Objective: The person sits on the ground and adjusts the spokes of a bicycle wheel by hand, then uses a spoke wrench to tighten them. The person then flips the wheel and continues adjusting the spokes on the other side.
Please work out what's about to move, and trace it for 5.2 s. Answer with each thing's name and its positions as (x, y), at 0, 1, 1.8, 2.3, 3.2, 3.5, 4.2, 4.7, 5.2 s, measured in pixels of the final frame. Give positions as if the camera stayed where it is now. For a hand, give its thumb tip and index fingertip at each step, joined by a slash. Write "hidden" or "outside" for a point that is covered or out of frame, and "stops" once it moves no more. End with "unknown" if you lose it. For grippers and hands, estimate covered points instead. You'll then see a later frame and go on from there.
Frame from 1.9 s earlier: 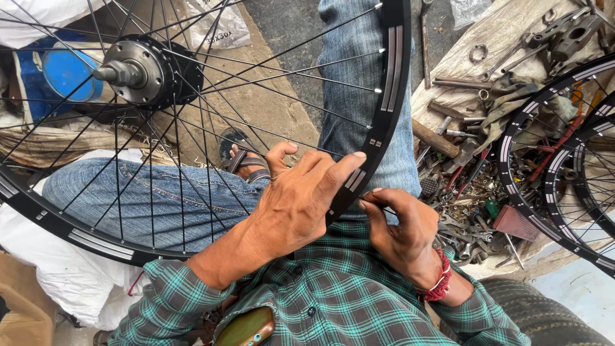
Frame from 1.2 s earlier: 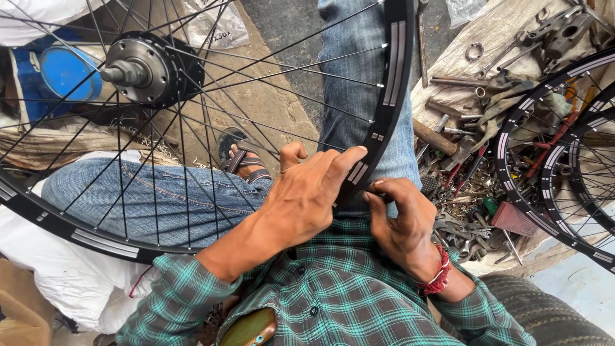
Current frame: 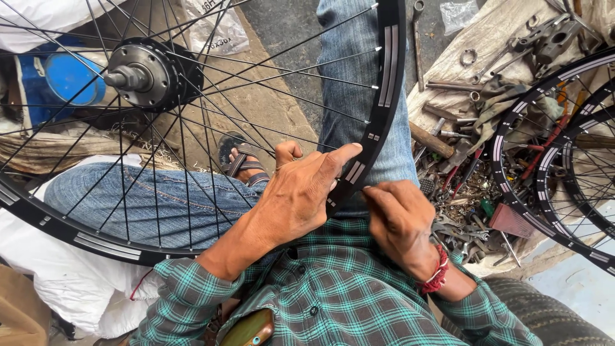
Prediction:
black spoked bicycle wheel: (154, 75) (174, 88) (178, 58) (180, 56) (173, 57) (166, 58) (163, 57) (173, 59) (156, 55)
left hand: (326, 179)/(355, 143) (329, 189)/(362, 153) (333, 178)/(373, 142) (341, 169)/(372, 135) (337, 175)/(377, 147) (334, 172)/(372, 149) (336, 166)/(367, 143) (334, 172)/(368, 140) (325, 162)/(356, 126)
right hand: (371, 195)/(369, 187) (370, 200)/(371, 191) (362, 175)/(370, 162) (361, 168)/(370, 155) (369, 174)/(373, 162) (369, 176)/(373, 166) (368, 183)/(370, 167) (363, 186)/(368, 169) (363, 178)/(365, 163)

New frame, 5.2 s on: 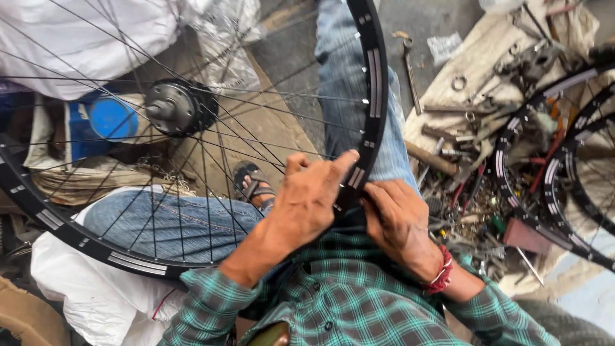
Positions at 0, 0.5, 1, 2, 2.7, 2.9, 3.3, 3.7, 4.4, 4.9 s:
black spoked bicycle wheel: (180, 108) (178, 107) (180, 107) (180, 109) (172, 112) (175, 117) (183, 112) (163, 106) (177, 111) (176, 115)
thin black spoke tool: hidden (371, 198) (371, 201) (368, 200) (378, 201) (400, 188) (397, 147) (395, 121) (393, 91) (371, 120)
left hand: (329, 188)/(353, 152) (330, 184)/(346, 147) (331, 187)/(346, 152) (325, 184)/(341, 154) (323, 184)/(341, 154) (297, 186)/(320, 163) (282, 205)/(302, 192) (283, 212)/(296, 198) (297, 194)/(294, 192) (307, 195)/(312, 188)
right hand: (366, 201)/(366, 186) (382, 207)/(371, 193) (375, 206)/(376, 201) (369, 206)/(373, 198) (372, 204)/(386, 197) (390, 186)/(404, 178) (348, 85)/(378, 42) unknown

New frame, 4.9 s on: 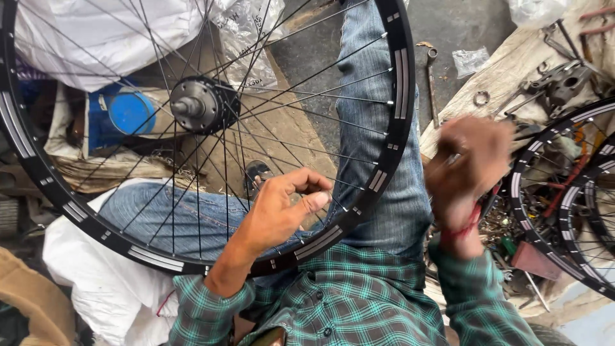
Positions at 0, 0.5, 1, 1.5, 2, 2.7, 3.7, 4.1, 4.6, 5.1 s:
thin black spoke tool: (392, 126) (342, 187) (355, 183) stops
left hand: (325, 197)/(330, 190) (319, 193)/(325, 190) (311, 177)/(321, 194) (314, 178)/(322, 194) (315, 178)/(322, 190) (315, 175)/(323, 189) (316, 170)/(314, 188) (316, 170)/(315, 181) (317, 171)/(314, 174) (317, 172)/(315, 175)
right hand: (445, 132)/(442, 132) (338, 201)/(333, 179) (351, 181)/(360, 177) (345, 183)/(353, 178) (346, 184)/(354, 182) (347, 185)/(351, 182) (351, 183)/(345, 179) (343, 184)/(342, 177) (339, 182)/(346, 178) (339, 183)/(341, 176)

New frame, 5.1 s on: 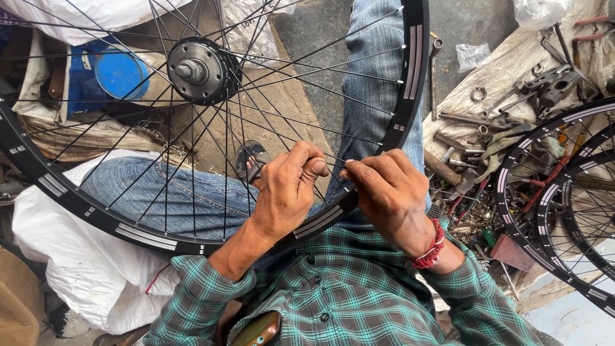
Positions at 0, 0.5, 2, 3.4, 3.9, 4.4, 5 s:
black spoked bicycle wheel: (203, 71) (205, 72) (203, 77) (209, 74) (211, 99) (216, 107) (209, 106)
thin black spoke tool: (360, 174) (360, 177) (372, 156) hidden hidden hidden (435, 183)
left hand: (324, 158)/(321, 161) (321, 154)/(321, 173) (329, 166)/(326, 163) (346, 171)/(332, 173) (360, 173)/(346, 173) (344, 181)/(343, 170) (342, 177)/(340, 173)
right hand: (346, 171)/(350, 163) (356, 174)/(347, 169) (368, 154)/(359, 150) (394, 12)/(416, 12) (390, 4)/outside (594, 152)/(566, 126) (439, 178)/(435, 172)

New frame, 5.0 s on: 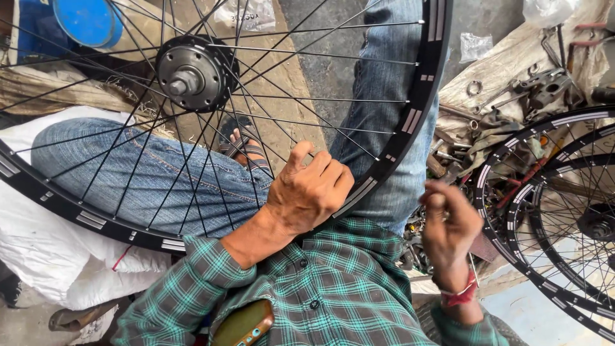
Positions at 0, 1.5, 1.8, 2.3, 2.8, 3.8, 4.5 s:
black spoked bicycle wheel: (196, 74) (187, 64) (188, 62) (185, 61) (176, 53) (181, 59) (176, 60)
thin black spoke tool: (427, 195) (384, 197) (385, 198) (385, 197) (384, 199) (384, 198) (383, 191)
left hand: (337, 177)/(335, 172) (337, 165)/(331, 166) (336, 163)/(331, 166) (337, 164)/(332, 165) (346, 180)/(359, 158) (342, 165)/(349, 150) (346, 168)/(348, 160)
right hand: (433, 191)/(428, 184) (386, 198)/(391, 195) (384, 199)/(389, 196) (388, 196)/(391, 194) (385, 202)/(390, 199) (389, 201)/(389, 195) (394, 201)/(387, 187)

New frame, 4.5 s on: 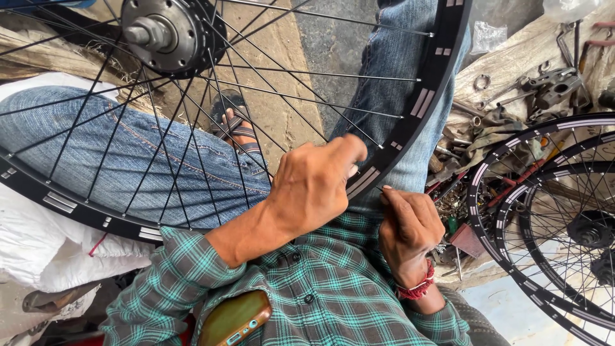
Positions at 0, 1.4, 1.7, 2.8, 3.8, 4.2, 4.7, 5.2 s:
left hand: (350, 166)/(354, 158) (348, 178)/(378, 148) (349, 168)/(370, 140) (350, 171)/(375, 140) (352, 165)/(370, 138) (353, 167)/(373, 143) (338, 172)/(343, 150) (352, 158)/(318, 169)
right hand: (395, 202)/(389, 188) (381, 197)/(393, 191) (384, 197)/(384, 193) (385, 190)/(390, 179) (376, 195)/(394, 187) (386, 190)/(393, 185) (379, 197)/(385, 187) (377, 194)/(380, 187)

